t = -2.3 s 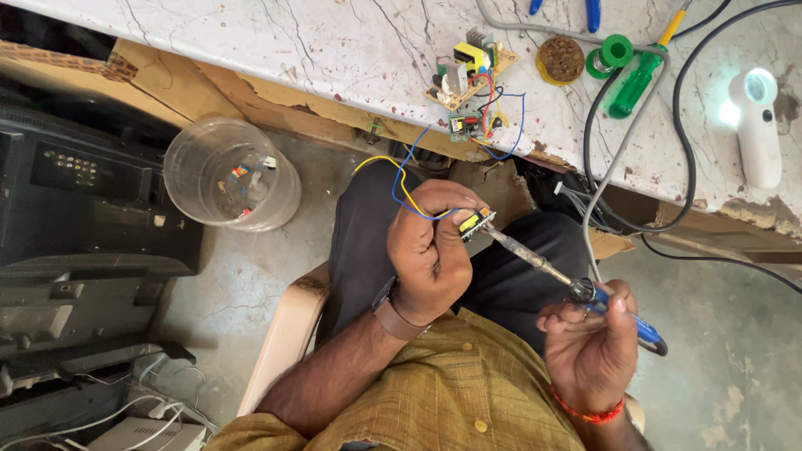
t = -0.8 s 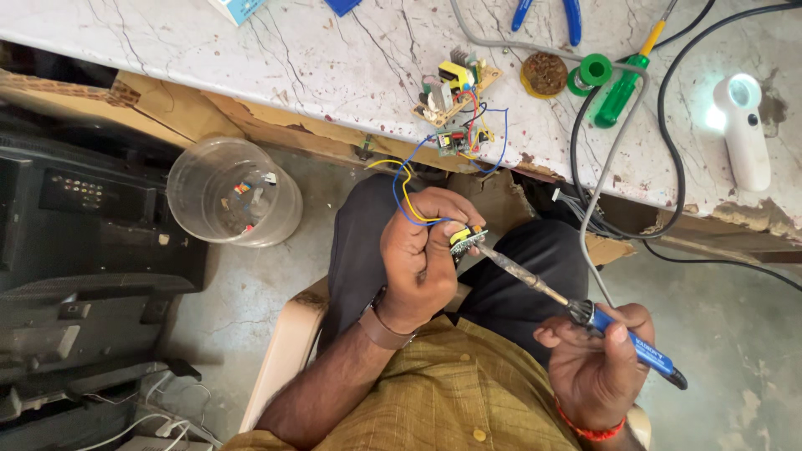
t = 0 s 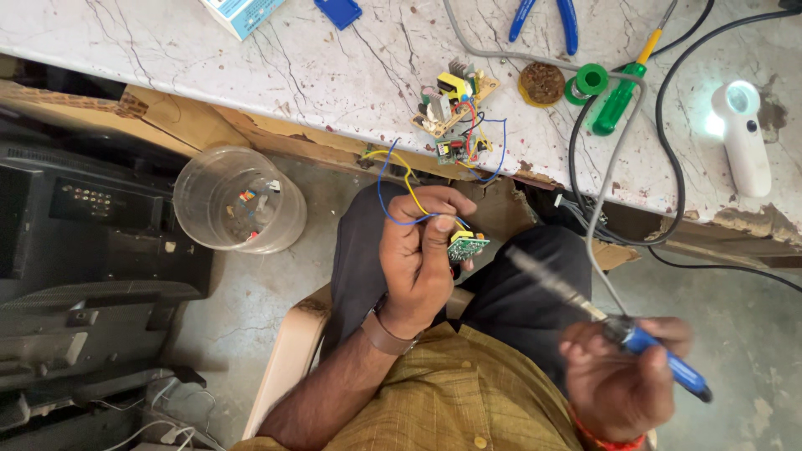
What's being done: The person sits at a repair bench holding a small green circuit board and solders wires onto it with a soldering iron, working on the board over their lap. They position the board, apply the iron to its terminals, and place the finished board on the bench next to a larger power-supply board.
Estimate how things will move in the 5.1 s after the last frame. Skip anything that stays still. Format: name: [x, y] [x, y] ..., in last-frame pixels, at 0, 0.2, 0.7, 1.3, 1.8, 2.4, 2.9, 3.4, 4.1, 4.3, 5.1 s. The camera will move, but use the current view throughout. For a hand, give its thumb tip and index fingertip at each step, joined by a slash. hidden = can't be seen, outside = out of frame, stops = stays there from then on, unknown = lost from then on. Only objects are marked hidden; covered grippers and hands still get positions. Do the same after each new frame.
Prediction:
small green circuit board: [467, 247] [479, 254] [462, 245] [432, 211] [451, 229] [494, 265] [424, 211] [433, 211] stops
blue soldering iron: [620, 331] [646, 266] [528, 163] outside [559, 172] [587, 239] [571, 242] [603, 296] [599, 298] [602, 292] [580, 284]
short blue wire: [381, 200] [398, 220] [394, 223] outside [380, 11] [380, 11] [380, 11] [380, 11] [380, 11] [380, 11] hidden
short yellow wire: [407, 179] [422, 182] [413, 178] [368, 164] [372, 184] [396, 253] [376, 189] [391, 189] [387, 188] [387, 189] [381, 191]
left hand: [445, 217]/[444, 212] [459, 225]/[462, 220] [458, 220]/[456, 217] [407, 191]/[408, 183] [427, 211]/[423, 209] [489, 261]/[480, 252] [407, 188]/[415, 188] [414, 186]/[427, 189] stops
right hand: [661, 358]/[642, 340] [648, 330]/[667, 304] [475, 235]/[523, 194] outside [476, 257]/[556, 207] [486, 288]/[569, 283] [558, 308]/[570, 276] [643, 326]/[637, 296] [625, 321]/[639, 297] [609, 320]/[635, 295] [627, 297]/[599, 289]

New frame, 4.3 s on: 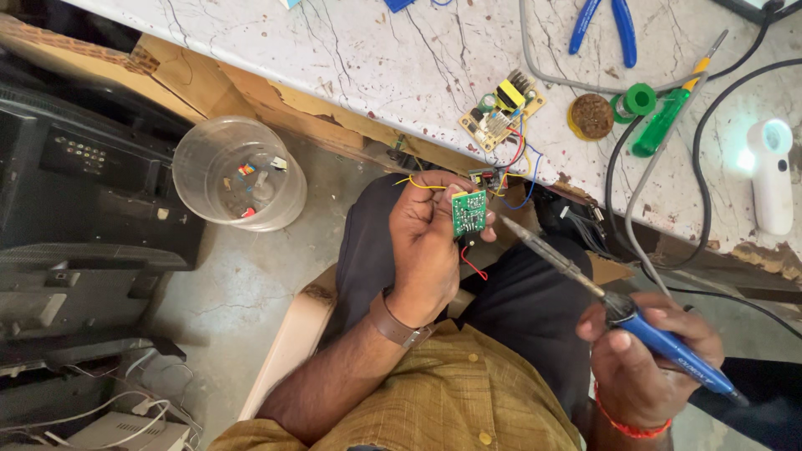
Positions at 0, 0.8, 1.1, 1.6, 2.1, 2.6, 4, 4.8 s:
blue soldering iron: [622, 312] [599, 302] [596, 301] [596, 300] [586, 306] [580, 310] [581, 311] [571, 323]
short yellow wire: [419, 185] [415, 188] [414, 189] [414, 190] [410, 191] [409, 191] [406, 192] [398, 194]
right hand: [627, 341]/[654, 319] [646, 320]/[618, 309] [641, 318]/[613, 307] [640, 317]/[612, 306] [631, 325]/[604, 305] [613, 338]/[601, 315] [616, 342]/[605, 317] [599, 357]/[595, 322]

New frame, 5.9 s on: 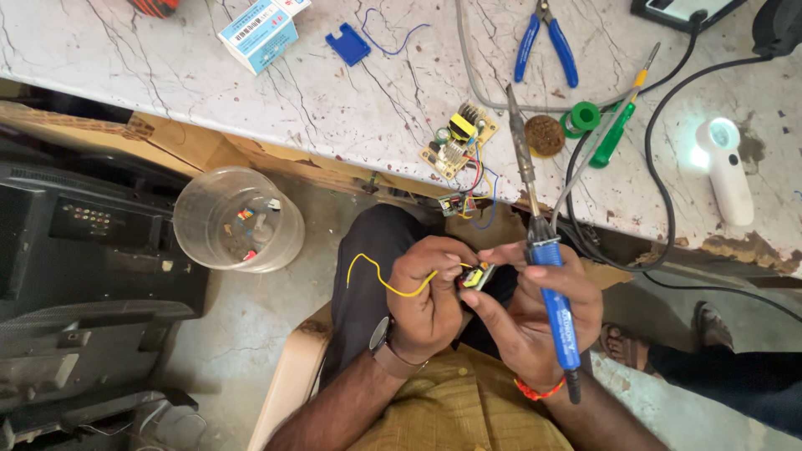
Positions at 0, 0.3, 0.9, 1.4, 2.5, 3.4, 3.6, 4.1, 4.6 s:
small green circuit board: [476, 277] [505, 279] [526, 283] [531, 274] [519, 281] [502, 283] [498, 287] [492, 283] [490, 284]
blue soldering iron: [543, 241] [583, 242] [604, 244] [609, 231] [577, 230] [552, 232] [553, 232] [546, 242] [542, 250]
short yellow wire: [386, 284] [373, 246] [396, 137] [411, 63] stops
left hand: [450, 263]/[446, 256] [413, 222]/[410, 216] [388, 61]/[379, 37] [504, 287]/[481, 216] [512, 323]/[500, 278] [500, 310]/[494, 283] [501, 319]/[488, 274] [475, 285]/[476, 263] [471, 289]/[471, 273]
right hand: [468, 297]/[537, 267] [503, 296]/[585, 273] [529, 297]/[607, 273] [548, 295]/[616, 265] [537, 292]/[591, 250] [516, 293]/[561, 254] [518, 294]/[563, 253] [507, 295]/[551, 268] [502, 296]/[541, 274]

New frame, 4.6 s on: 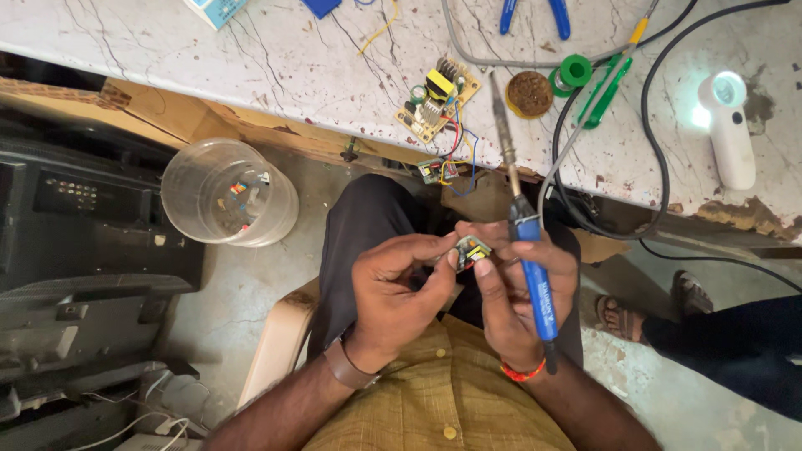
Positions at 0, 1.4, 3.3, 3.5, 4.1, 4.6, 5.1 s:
small green circuit board: [470, 253] [455, 261] [366, 156] [382, 173] [369, 173] [365, 170] [363, 178]
blue soldering iron: [523, 217] [517, 209] hidden hidden hidden outside outside
white LED magnifier: [731, 128] [731, 128] [731, 128] [731, 128] [731, 128] [731, 128] [726, 144]
left hand: [451, 258]/[451, 242] [456, 278]/[454, 251] [353, 164]/[352, 145] [364, 175]/[369, 161] [358, 184]/[358, 165] [366, 191]/[348, 151] [367, 197]/[351, 155]

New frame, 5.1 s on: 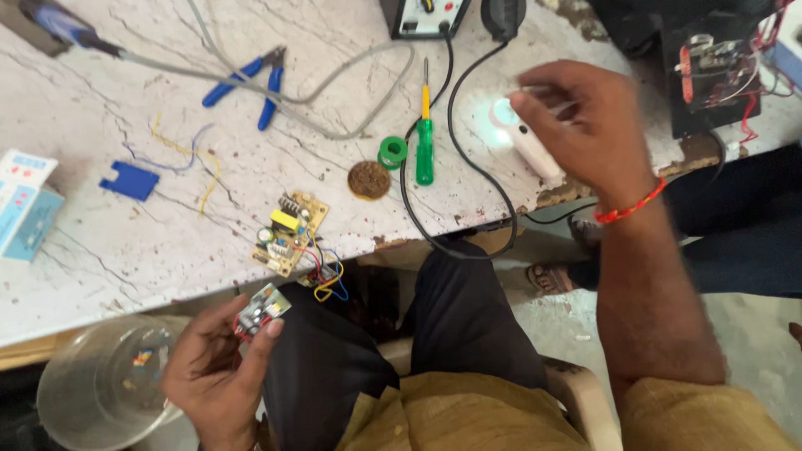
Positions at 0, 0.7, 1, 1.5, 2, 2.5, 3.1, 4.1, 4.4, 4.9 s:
small green circuit board: [261, 311] [433, 385] outside outside outside [443, 440] [356, 330] [301, 308] [223, 304] [192, 320]
white LED magnifier: [529, 138] [567, 350] hidden hidden hidden [584, 447] [536, 134] [538, 130] [531, 136] [531, 136]
left hand: [273, 326]/[238, 298] [434, 409]/[411, 369] outside outside outside outside/[411, 433] [367, 341]/[339, 323] [324, 316]/[281, 302] [233, 311]/[208, 293] [173, 339]/[190, 300]
right hand: [500, 113]/[503, 95] [584, 287]/[569, 239] [616, 386]/[588, 329] [621, 403]/[591, 348] [620, 408]/[586, 357] [591, 318]/[572, 275] [539, 156]/[546, 131] [537, 141]/[548, 128] [547, 135]/[568, 117] [106, 80]/[129, 61]

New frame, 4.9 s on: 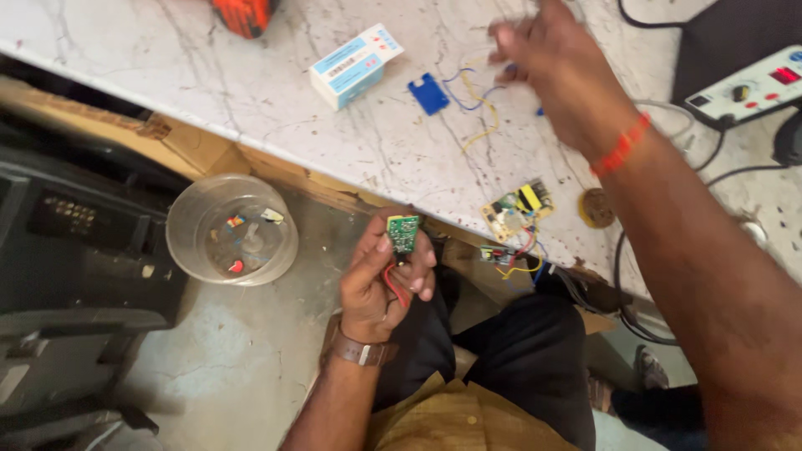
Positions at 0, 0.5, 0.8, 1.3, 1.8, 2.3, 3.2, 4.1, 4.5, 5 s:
small green circuit board: [402, 233] [413, 240] [445, 254] [527, 310] [537, 320] [537, 320] [556, 354] [486, 304] [456, 254] [449, 247]
blue soldering iron: hidden hidden [737, 181] [586, 275] [608, 278] [581, 280] [604, 303] [607, 300] [667, 306] [614, 294]
left hand: [384, 238]/[407, 217] [388, 245]/[416, 229] [423, 260]/[452, 240] [508, 321]/[525, 289] [511, 330]/[524, 299] [516, 334]/[521, 301] [542, 354]/[551, 335] [469, 291]/[484, 293] [445, 228]/[453, 250] [440, 217]/[452, 239]
right hand: [504, 21]/[506, 13] [678, 35]/[652, 14] [757, 266]/[731, 230] [521, 355]/[612, 344] [535, 358]/[626, 344] [529, 341]/[600, 341] [539, 358]/[621, 356] [605, 367]/[640, 346] [759, 360]/[710, 325] [680, 312]/[657, 309]

